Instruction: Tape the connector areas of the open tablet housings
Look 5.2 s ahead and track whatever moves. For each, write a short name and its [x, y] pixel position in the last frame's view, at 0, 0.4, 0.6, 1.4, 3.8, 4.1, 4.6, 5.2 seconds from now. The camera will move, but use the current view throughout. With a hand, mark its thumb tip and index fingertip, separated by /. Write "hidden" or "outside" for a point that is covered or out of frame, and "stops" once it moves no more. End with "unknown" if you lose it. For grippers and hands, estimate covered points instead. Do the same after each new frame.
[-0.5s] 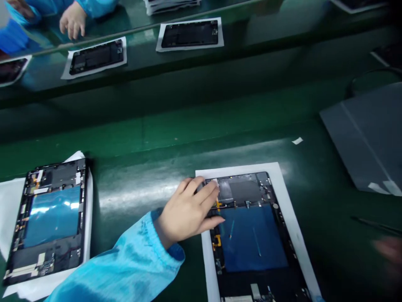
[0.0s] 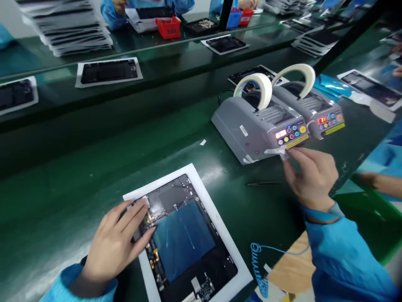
white tape strip: [283, 156] [216, 210] [171, 247] [162, 236] hidden hidden hidden hidden
white tape strip: hidden hidden hidden hidden [216, 203] [193, 222] [191, 226] [190, 217]
left hand: [148, 226]/[148, 207] [153, 245]/[151, 229] [154, 249]/[152, 231] [158, 237]/[162, 219] [177, 211]/[171, 209] [184, 200]/[184, 204] [184, 197]/[184, 198] [184, 199]/[185, 199]

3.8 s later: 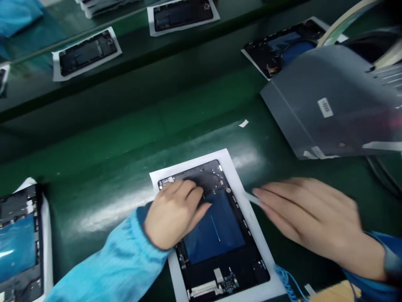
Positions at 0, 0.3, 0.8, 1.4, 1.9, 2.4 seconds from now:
white tape strip: [252, 199] [222, 213] [220, 217] [219, 207] [233, 173] [217, 183]
left hand: [208, 200]/[200, 195] [213, 188]/[212, 191] [215, 184]/[213, 185] [215, 187]/[215, 186] [219, 201]/[217, 186] [221, 200]/[219, 185]
right hand: [263, 210]/[253, 198] [229, 207]/[226, 185] [227, 209]/[221, 188] [224, 200]/[219, 179] [236, 182]/[229, 173] [229, 189]/[222, 184]

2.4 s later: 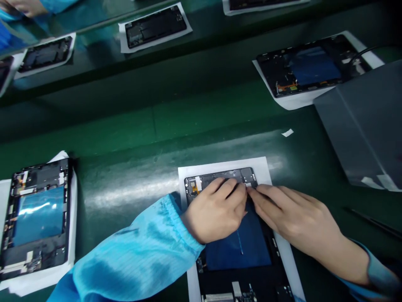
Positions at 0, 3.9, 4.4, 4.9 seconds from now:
open tablet housing on white foam sheet: hidden [243, 210] [226, 229] [226, 229]
left hand: [250, 209]/[247, 192] [219, 222]/[225, 211] [178, 224]/[192, 217] [187, 207]/[186, 189]

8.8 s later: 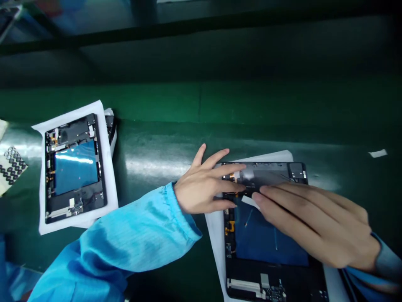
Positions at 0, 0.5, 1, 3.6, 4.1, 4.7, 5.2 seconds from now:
white tape strip: [249, 201] [243, 196] [257, 208] hidden hidden hidden hidden
white tape strip: hidden hidden hidden outside [289, 209] [283, 216] [286, 210]
left hand: [233, 207]/[240, 192] [236, 207]/[245, 194] [237, 210]/[247, 195] [232, 196]/[242, 188] [286, 193]/[274, 190] [279, 177]/[276, 181] [292, 186]/[276, 189]
right hand: [264, 205]/[253, 197] [270, 208]/[249, 199] [280, 217]/[255, 209] outside [297, 205]/[300, 188] [296, 215]/[291, 192] [298, 207]/[298, 181]

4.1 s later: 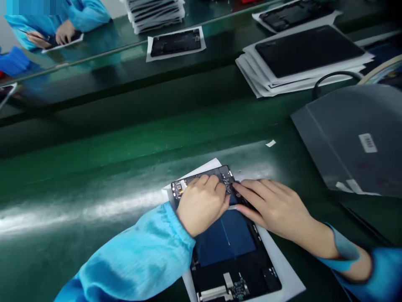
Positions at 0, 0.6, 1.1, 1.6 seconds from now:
left hand: [227, 194]/[219, 194] [218, 182]/[219, 186] [226, 187]/[221, 193] [226, 200]/[226, 190]
right hand: [236, 202]/[234, 187] [239, 210]/[231, 191] [235, 203]/[231, 181] [238, 201]/[232, 184]

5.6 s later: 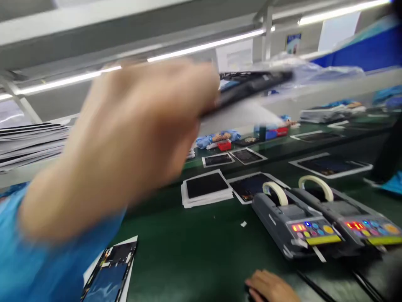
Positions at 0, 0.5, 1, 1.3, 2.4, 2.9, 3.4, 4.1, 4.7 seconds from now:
white tape strip: [319, 254] [333, 254] [254, 264] [216, 269] hidden [204, 258] stops
white tape strip: hidden hidden hidden hidden hidden [341, 258] outside outside outside

